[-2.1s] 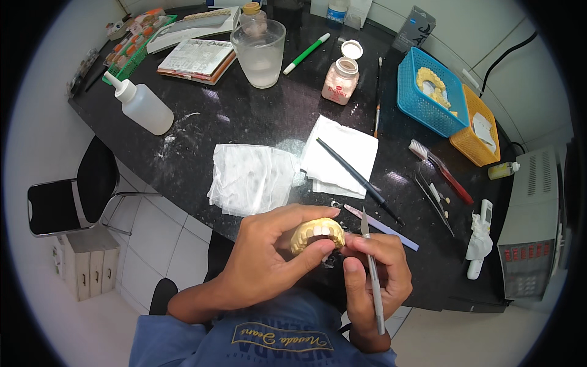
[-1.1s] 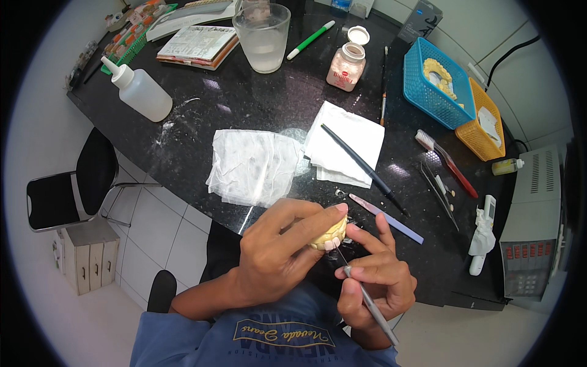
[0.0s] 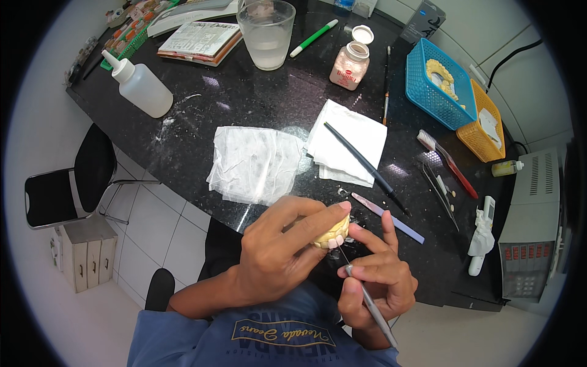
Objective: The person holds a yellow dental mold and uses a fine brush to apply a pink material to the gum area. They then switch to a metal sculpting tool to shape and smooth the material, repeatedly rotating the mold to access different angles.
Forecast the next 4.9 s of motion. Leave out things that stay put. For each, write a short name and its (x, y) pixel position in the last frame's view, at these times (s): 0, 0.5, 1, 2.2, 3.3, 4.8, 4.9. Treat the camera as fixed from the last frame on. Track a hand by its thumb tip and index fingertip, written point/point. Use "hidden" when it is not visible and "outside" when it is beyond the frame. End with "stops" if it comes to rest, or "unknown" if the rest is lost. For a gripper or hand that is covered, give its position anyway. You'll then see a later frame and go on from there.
yellow dental mold with pale pink front teeth: (333, 232) (331, 233) (313, 211) (329, 235) (329, 234) (307, 197) (306, 194)
metal sculpting tool: (368, 297) (372, 295) (357, 281) (368, 300) (365, 300) (410, 181) (410, 179)
left hand: (329, 236)/(345, 203) (327, 237)/(344, 201) (300, 199)/(322, 182) (325, 241)/(343, 206) (323, 246)/(342, 206) (281, 194)/(309, 169) (282, 198)/(307, 168)
right hand: (347, 272)/(353, 270) (356, 275)/(366, 271) (337, 259)/(351, 254) (345, 277)/(357, 272) (342, 276)/(355, 272) (420, 200)/(417, 180) (420, 200)/(417, 179)

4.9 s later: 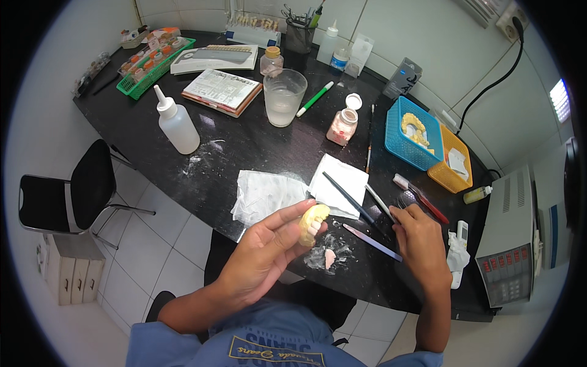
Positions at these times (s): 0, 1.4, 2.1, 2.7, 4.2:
yellow dental mold with pale pink front teeth: (313, 223) (285, 211) (274, 206) (305, 232) (325, 252)
black-handled fine brush: (355, 204) (314, 56) (343, 250) (386, 274) (367, 283)
left hand: (299, 224)/(312, 205) (293, 231)/(276, 189) (278, 219)/(267, 185) (303, 248)/(298, 209) (323, 264)/(319, 227)
right hand: (397, 227)/(395, 212) (308, 71)/(316, 68) (335, 247)/(329, 235) (374, 283)/(381, 258) (354, 289)/(370, 274)

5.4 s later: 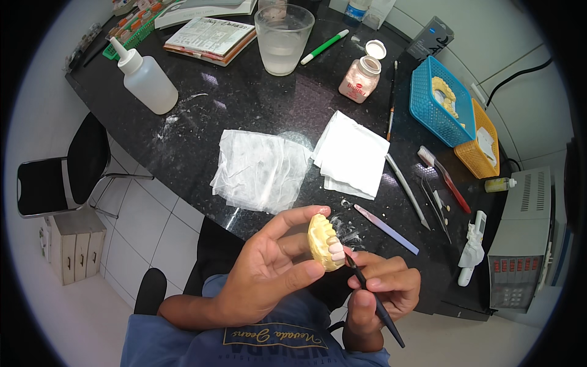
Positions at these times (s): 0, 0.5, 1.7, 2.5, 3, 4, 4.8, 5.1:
black-handled fine brush: (373, 297) (392, 291) (381, 296) (383, 295) (383, 295) (394, 306) (390, 297) (390, 298)
left hand: (322, 265)/(319, 207) (321, 268)/(320, 207) (326, 271)/(320, 205) (325, 273)/(320, 206) (327, 275)/(321, 207) (325, 267)/(323, 205) (330, 279)/(328, 208) (329, 279)/(328, 208)
right hand: (354, 294)/(373, 278) (380, 290)/(396, 267) (373, 288)/(386, 275) (374, 291)/(386, 278) (374, 291)/(387, 278) (373, 294)/(391, 285) (370, 287)/(385, 279) (369, 290)/(384, 280)

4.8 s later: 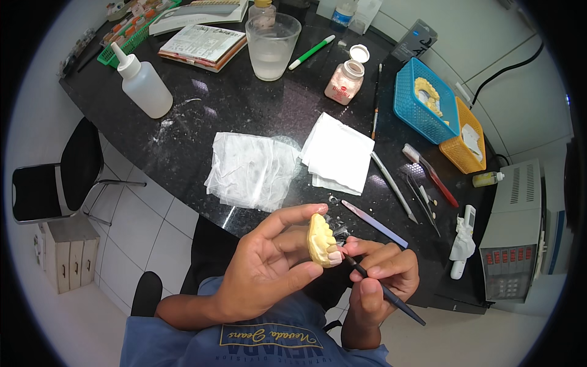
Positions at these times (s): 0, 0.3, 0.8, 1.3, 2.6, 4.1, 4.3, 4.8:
yellow dental mold with pale pink front teeth: (323, 241) (323, 242) (324, 242) (312, 236) (312, 254) (306, 254) stops
black-handled fine brush: (381, 286) (381, 287) (381, 288) (387, 281) (374, 296) (348, 298) stops
left hand: (321, 270)/(316, 204) (321, 270)/(317, 204) (321, 271)/(317, 205) (311, 262)/(308, 205) (321, 268)/(301, 256) (325, 270)/(288, 251) stops
right hand: (360, 277)/(375, 269) (360, 279)/(374, 270) (361, 281)/(374, 271) (370, 277)/(382, 259) (357, 282)/(374, 268) (317, 284)/(345, 278) stops

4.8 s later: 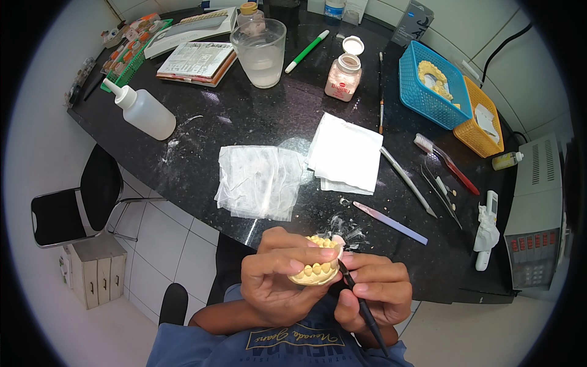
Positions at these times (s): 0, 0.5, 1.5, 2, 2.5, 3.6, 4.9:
yellow dental mold with pale pink front teeth: (316, 261) (318, 263) (319, 260) (317, 260) (327, 259) (327, 266) (314, 255)
black-handled fine brush: (361, 304) (363, 304) (363, 303) (382, 300) (403, 276) (405, 289) outside
left hand: (341, 275)/(298, 264) (342, 276)/(297, 263) (344, 272)/(301, 265) (337, 285)/(297, 248) (313, 281)/(326, 219) (309, 273)/(335, 229) (297, 267)/(311, 219)
right hand: (331, 290)/(357, 283) (332, 292)/(358, 284) (335, 290)/(359, 282) (359, 297)/(383, 280) (390, 276)/(395, 259) (372, 281)/(381, 276) outside

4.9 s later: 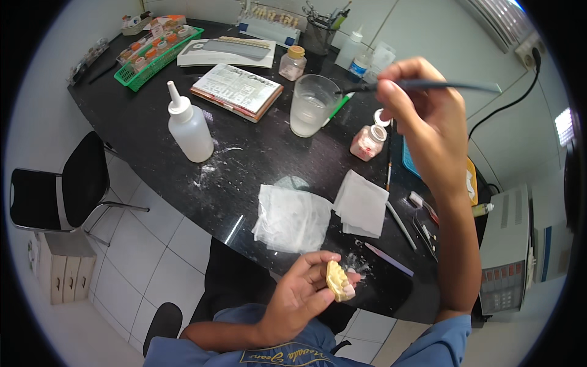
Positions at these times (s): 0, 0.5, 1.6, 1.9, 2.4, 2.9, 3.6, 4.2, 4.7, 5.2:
yellow dental mold with pale pink front teeth: (339, 282) (262, 254) (322, 272) (321, 270) (320, 278) (321, 279) (320, 284) (319, 285) (319, 285) (318, 280)
black-handled fine brush: (415, 84) (416, 184) (375, 313) (374, 313) (365, 315) (366, 315) (366, 319) (366, 318) (367, 318) (361, 325)
left hand: (330, 291)/(333, 254) (257, 262)/(252, 225) (323, 284)/(304, 248) (322, 282)/(301, 249) (325, 290)/(300, 261) (328, 293)/(304, 268) (327, 298)/(304, 275) stops
right hand: (383, 91)/(383, 88) (368, 173)/(371, 165) (348, 303)/(365, 292) (346, 302)/(362, 292) (338, 305)/(359, 296) (339, 305)/(359, 296) (341, 303)/(353, 299) (340, 304)/(354, 298) (342, 305)/(356, 299) (334, 318)/(352, 311)

